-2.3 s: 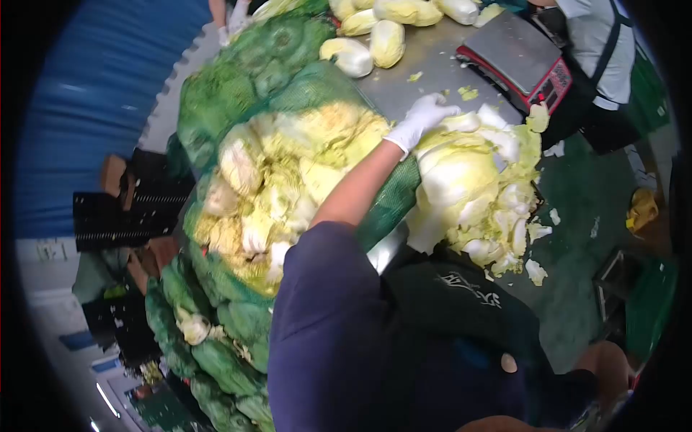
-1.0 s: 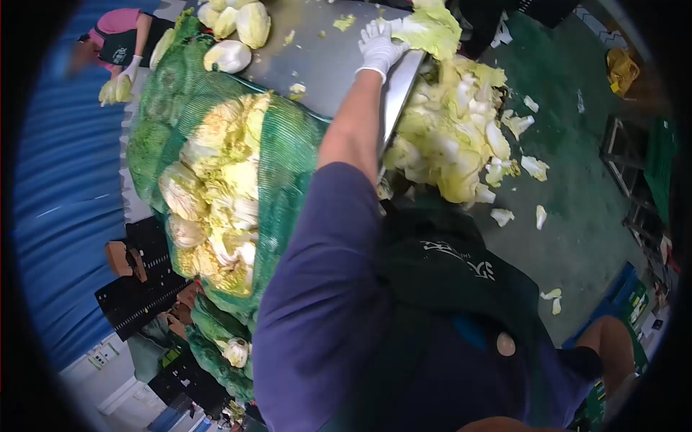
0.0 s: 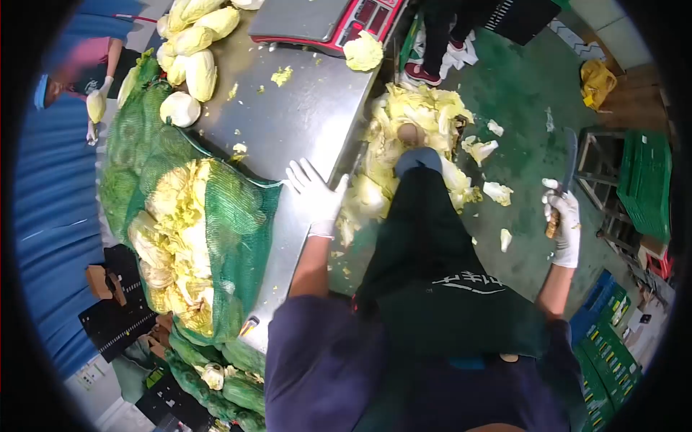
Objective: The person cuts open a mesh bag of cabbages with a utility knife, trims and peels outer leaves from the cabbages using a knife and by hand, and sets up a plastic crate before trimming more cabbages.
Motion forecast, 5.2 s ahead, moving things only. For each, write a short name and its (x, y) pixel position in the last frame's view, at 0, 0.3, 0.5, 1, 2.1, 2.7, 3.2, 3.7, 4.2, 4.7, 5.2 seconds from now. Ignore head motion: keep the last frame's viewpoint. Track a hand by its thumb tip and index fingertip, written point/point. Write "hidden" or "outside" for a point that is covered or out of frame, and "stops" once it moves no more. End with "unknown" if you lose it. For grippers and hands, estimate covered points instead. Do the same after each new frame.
curved knife with wooden handle: (562, 184) (564, 197) (549, 199) (560, 237) hidden hidden (420, 330) (427, 367) (446, 393) (438, 405) (428, 419)
dark folding plastic crate: hidden hidden hidden hidden (442, 368) (442, 368) (442, 368) (442, 368) (442, 368) (441, 371) (445, 391)
empty green mesh bag with red drawstring: hidden hidden hidden hidden (451, 383) (451, 383) (451, 383) (463, 377) (474, 375) (465, 380) (484, 369)
left hand: (344, 176)/(302, 159) (344, 179)/(301, 162) (344, 179)/(301, 162) (343, 179)/(302, 162) (401, 244)/(391, 236) (426, 377)/(428, 374) (455, 388)/(457, 391) (454, 383)/(454, 386) (479, 379)/(480, 381) (455, 396)/(455, 395) (492, 375)/(494, 374)
right hand: (552, 197)/(547, 181) (551, 206)/(546, 188) (539, 214)/(534, 198) (547, 247)/(546, 232) (500, 245)/(501, 243) (448, 261)/(445, 258) (434, 329)/(423, 327) (434, 367)/(433, 364) (451, 391)/(449, 390) (449, 381)/(446, 379) (435, 416)/(432, 412)

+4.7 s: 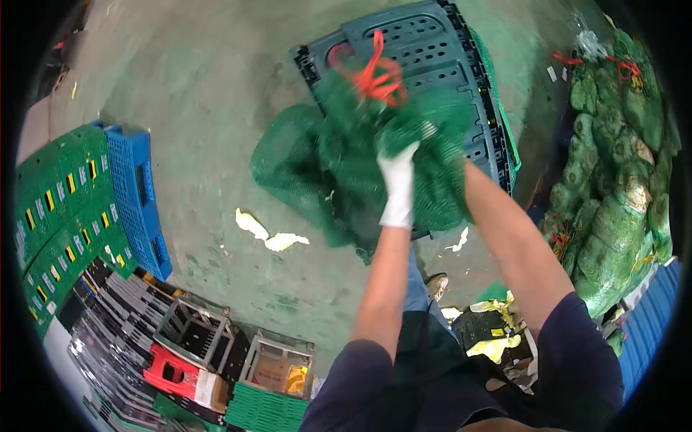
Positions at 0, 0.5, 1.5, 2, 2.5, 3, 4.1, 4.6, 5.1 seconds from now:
curved knife with wooden handle: (489, 111) (568, 126) hidden (599, 398) (575, 412) (549, 431) hidden (520, 374) (468, 388)
dark folding plastic crate: (411, 103) (444, 134) (602, 313) (605, 320) (592, 356) (581, 363) (574, 406) (561, 410) (544, 423)
empty green mesh bag with red drawstring: (368, 151) (314, 175) (467, 113) stops
left hand: (419, 142)/(408, 127) (297, 203)/(285, 199) (555, 307)/(559, 295) (585, 321)/(591, 311) (578, 341)/(579, 331) (555, 355)/(565, 353) (587, 427)/(587, 427) (591, 407)/(595, 405) outside
right hand: (414, 131)/(416, 122) (547, 145)/(533, 120) unknown

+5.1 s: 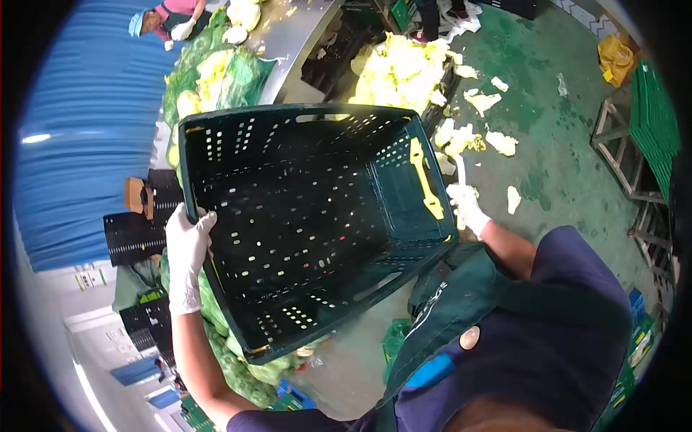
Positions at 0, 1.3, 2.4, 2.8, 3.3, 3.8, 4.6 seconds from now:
curved knife with wooden handle: (461, 184) (520, 142) (523, 218) (534, 180) hidden hidden (437, 43)
dark folding plastic crate: (308, 221) (380, 75) (398, 55) stops
handful of loose cabbage leaves: (476, 138) (476, 138) (476, 138) (488, 130) (454, 149) (457, 171) (374, 71)
left hand: (211, 214)/(203, 215) (330, 112)/(327, 116) (486, 104)/(480, 90) (486, 125)/(484, 122) (438, 153)/(428, 146) (465, 158)/(465, 162) (340, 93)/(334, 86)
right hand: (449, 193)/(447, 189) (521, 153)/(525, 152) (514, 216)/(520, 222) (525, 175)/(527, 178) (470, 140)/(475, 138) (465, 168)/(468, 165) (430, 57)/(428, 45)

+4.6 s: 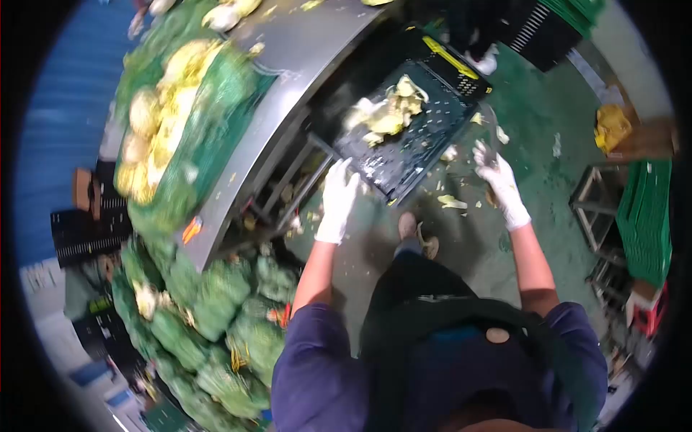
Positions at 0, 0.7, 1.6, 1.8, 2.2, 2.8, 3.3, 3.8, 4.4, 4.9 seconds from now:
curved knife with wooden handle: (492, 151) (277, 116) (267, 79) (277, 74) (255, 37) (253, 29) outside (330, 12) (315, 16) (421, 54)
napa cabbage: (200, 63) (200, 63) (200, 63) (200, 63) (228, 66) (234, 55) (253, 1) (282, 21) (282, 35) (289, 53)
left hand: (356, 176)/(348, 161) (175, 187)/(162, 177) (221, 137)/(214, 122) (233, 148)/(235, 142) (223, 70)/(211, 70) (239, 59)/(228, 59) (276, 39)/(247, 27) (285, 22)/(272, 12) (272, 65)/(271, 34) (279, 89)/(268, 56)
right hand: (480, 169)/(478, 145) (273, 140)/(275, 129) (269, 95)/(268, 89) (268, 90)/(269, 85) (244, 52)/(249, 48) (239, 32)/(250, 38) (265, 10)/outside (317, 28)/(318, 24) (300, 29)/(309, 14) (409, 68)/(422, 65)

